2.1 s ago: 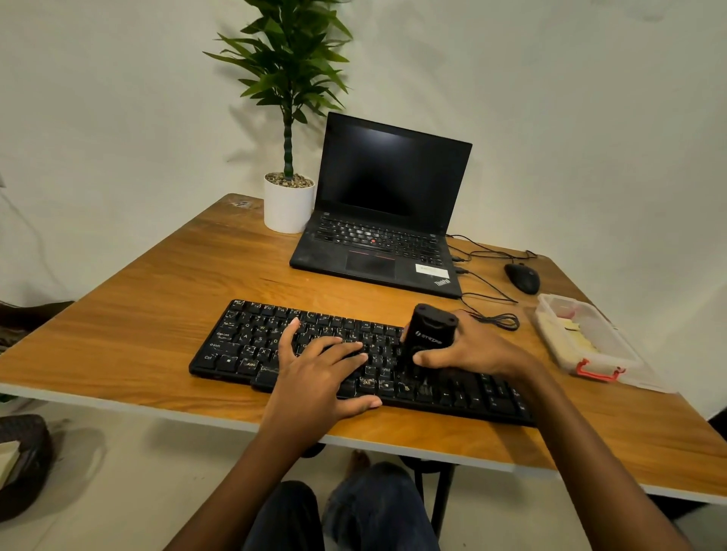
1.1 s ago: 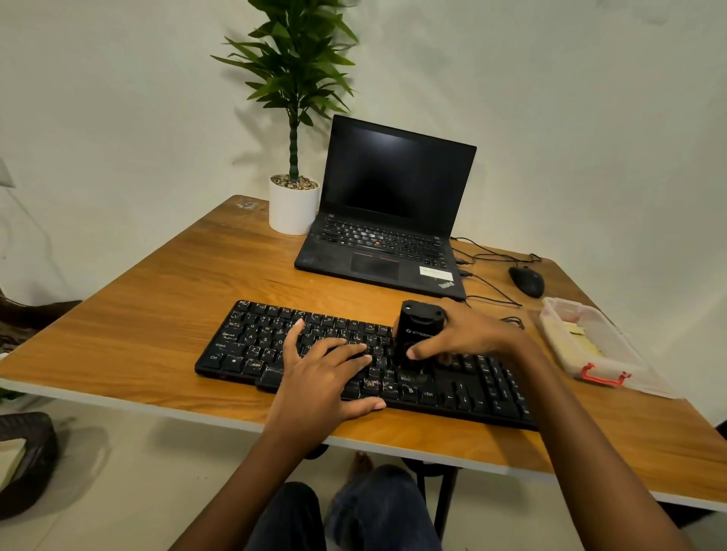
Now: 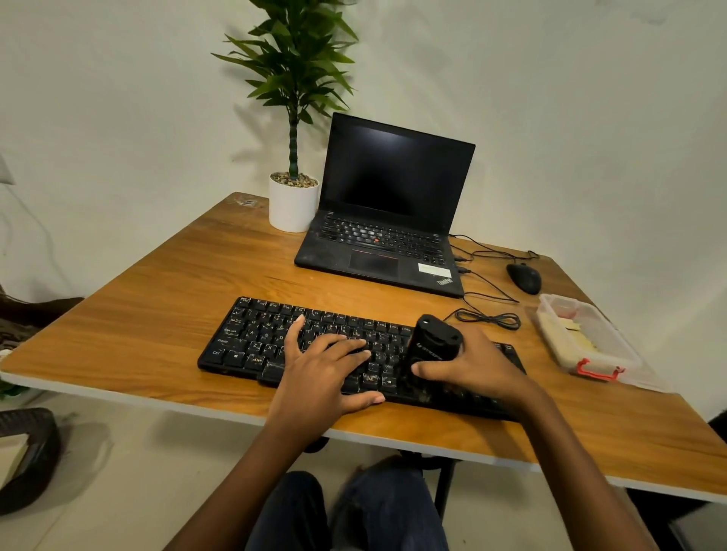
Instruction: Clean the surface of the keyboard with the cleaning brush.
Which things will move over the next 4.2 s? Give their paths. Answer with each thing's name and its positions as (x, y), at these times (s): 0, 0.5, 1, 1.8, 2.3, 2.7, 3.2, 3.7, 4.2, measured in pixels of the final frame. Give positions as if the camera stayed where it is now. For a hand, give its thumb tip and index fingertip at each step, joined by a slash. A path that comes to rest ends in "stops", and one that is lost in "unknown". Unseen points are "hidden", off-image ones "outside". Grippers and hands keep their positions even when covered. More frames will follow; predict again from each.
black cleaning brush: (431, 350) (439, 364) (448, 352) (435, 317) (430, 322) (422, 326) (428, 303) stops
right hand: (412, 370)/(416, 351) (418, 365)/(423, 358) (427, 351)/(438, 354) (415, 316)/(425, 320) (410, 319)/(421, 328) (400, 324)/(413, 327) (413, 299)/(422, 307) (411, 299)/(419, 304) (414, 296)/(422, 300)

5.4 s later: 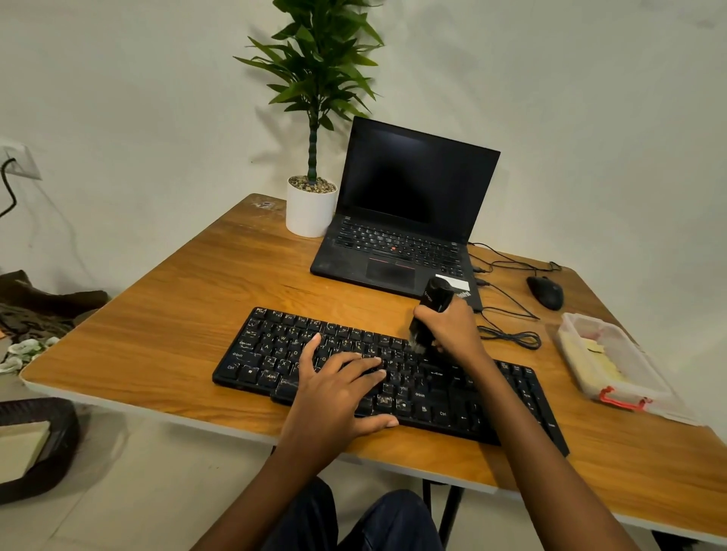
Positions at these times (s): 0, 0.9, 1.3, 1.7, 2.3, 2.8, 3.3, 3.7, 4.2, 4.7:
black cleaning brush: (429, 311) (423, 314) (444, 320) (436, 321) (417, 313) (393, 306) (396, 309) (410, 316) (429, 317) (426, 323)
right hand: (414, 309)/(420, 312) (407, 314)/(413, 315) (433, 330)/(438, 314) (430, 333)/(431, 316) (414, 325)/(410, 310) (389, 318)/(389, 302) (394, 322)/(391, 305) (408, 326)/(403, 310) (426, 332)/(422, 313) (417, 334)/(423, 325)

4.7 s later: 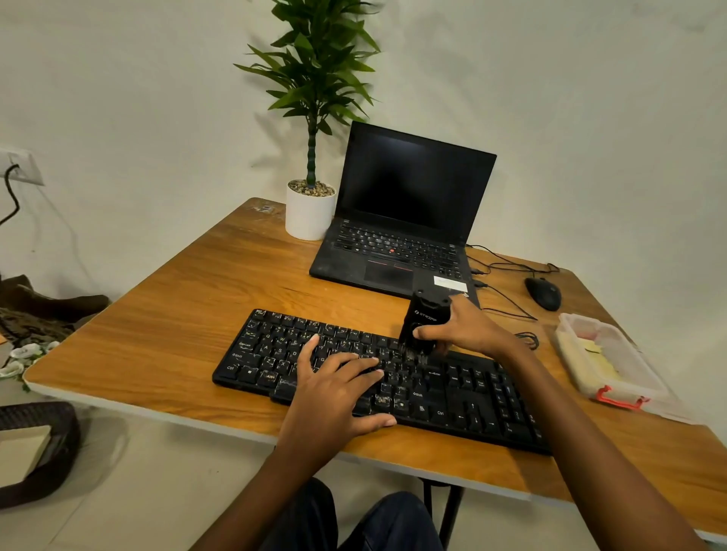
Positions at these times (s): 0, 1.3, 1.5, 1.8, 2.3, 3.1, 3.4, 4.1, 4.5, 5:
black cleaning brush: (424, 324) (404, 323) (410, 323) (410, 320) (418, 326) (422, 335) (422, 331) (417, 334) (419, 333) (435, 348)
right hand: (415, 334)/(420, 325) (397, 335)/(399, 321) (401, 333)/(406, 322) (401, 328)/(409, 319) (408, 336)/(414, 324) (410, 349)/(419, 334) (410, 349)/(416, 339) (408, 350)/(419, 337) (406, 348)/(411, 337) (421, 356)/(427, 340)

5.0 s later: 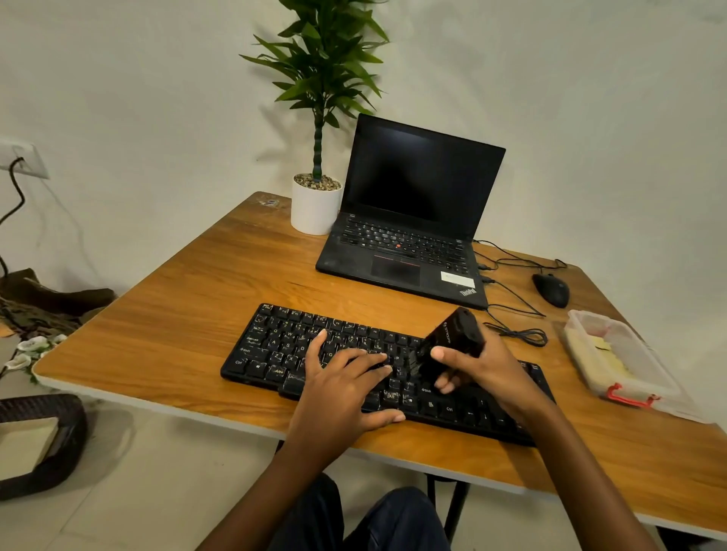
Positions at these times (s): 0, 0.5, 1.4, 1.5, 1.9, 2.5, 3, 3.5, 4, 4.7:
black cleaning brush: (445, 344) (436, 333) (433, 336) (429, 351) (440, 348) (434, 347) (436, 361) (430, 308) (436, 326) (428, 337)
right hand: (432, 353)/(437, 337) (410, 344)/(424, 321) (409, 345)/(424, 324) (407, 362)/(419, 341) (415, 360)/(429, 339) (406, 362)/(426, 340) (411, 370)/(426, 347) (407, 318)/(425, 292) (414, 319)/(430, 312) (407, 325)/(418, 321)

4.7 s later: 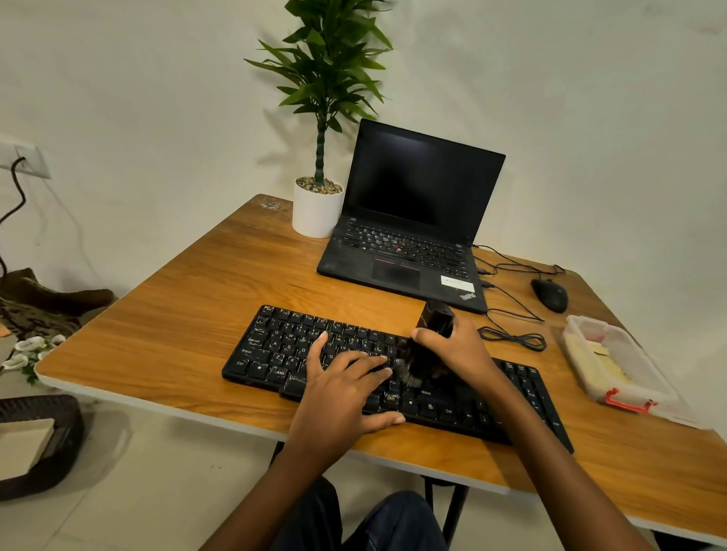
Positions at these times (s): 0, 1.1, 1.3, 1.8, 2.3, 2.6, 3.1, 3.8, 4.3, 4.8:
black cleaning brush: (428, 340) (431, 341) (432, 347) (410, 366) (419, 350) (418, 347) (420, 371) (422, 327) (424, 324) (424, 360)
left hand: (408, 414)/(390, 377) (395, 414)/(380, 373) (391, 411)/(373, 377) stops
right hand: (408, 328)/(419, 325) (411, 331)/(422, 330) (409, 338)/(423, 335) (379, 357)/(400, 348) (393, 346)/(412, 339) (392, 346)/(412, 337) (398, 361)/(413, 354) (403, 317)/(421, 311) (409, 309)/(425, 308) (405, 343)/(417, 346)

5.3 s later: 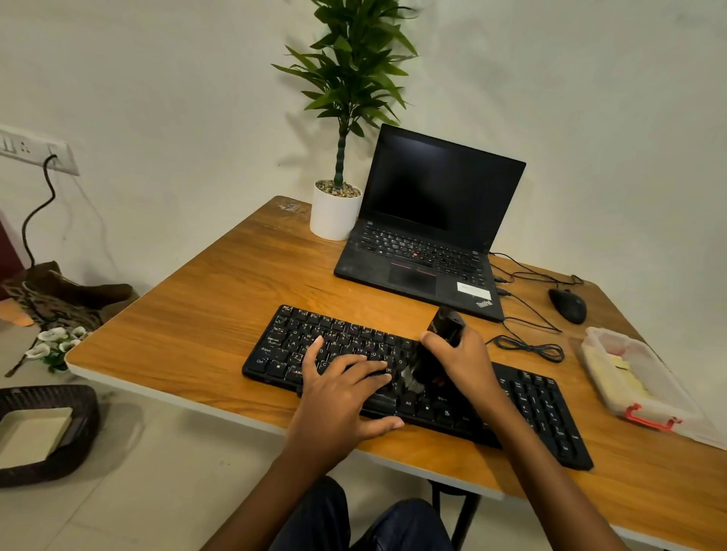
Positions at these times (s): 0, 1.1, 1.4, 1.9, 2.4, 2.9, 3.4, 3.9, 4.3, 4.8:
black cleaning brush: (433, 347) (432, 341) (417, 332) (420, 321) (426, 324) (417, 318) (416, 309) (398, 303) stops
left hand: (408, 419)/(390, 383) (408, 418)/(391, 383) (408, 420)/(391, 384) (404, 421)/(388, 388) (312, 303)/(314, 289) (320, 319)/(321, 304) stops
right hand: (419, 331)/(428, 335) (419, 323)/(425, 326) (409, 316)/(415, 315) (409, 306)/(415, 303) (408, 331)/(423, 315) (397, 322)/(409, 311) (400, 317)/(410, 292) (388, 311)/(396, 287) (381, 308)/(386, 283) (385, 312)/(388, 283)

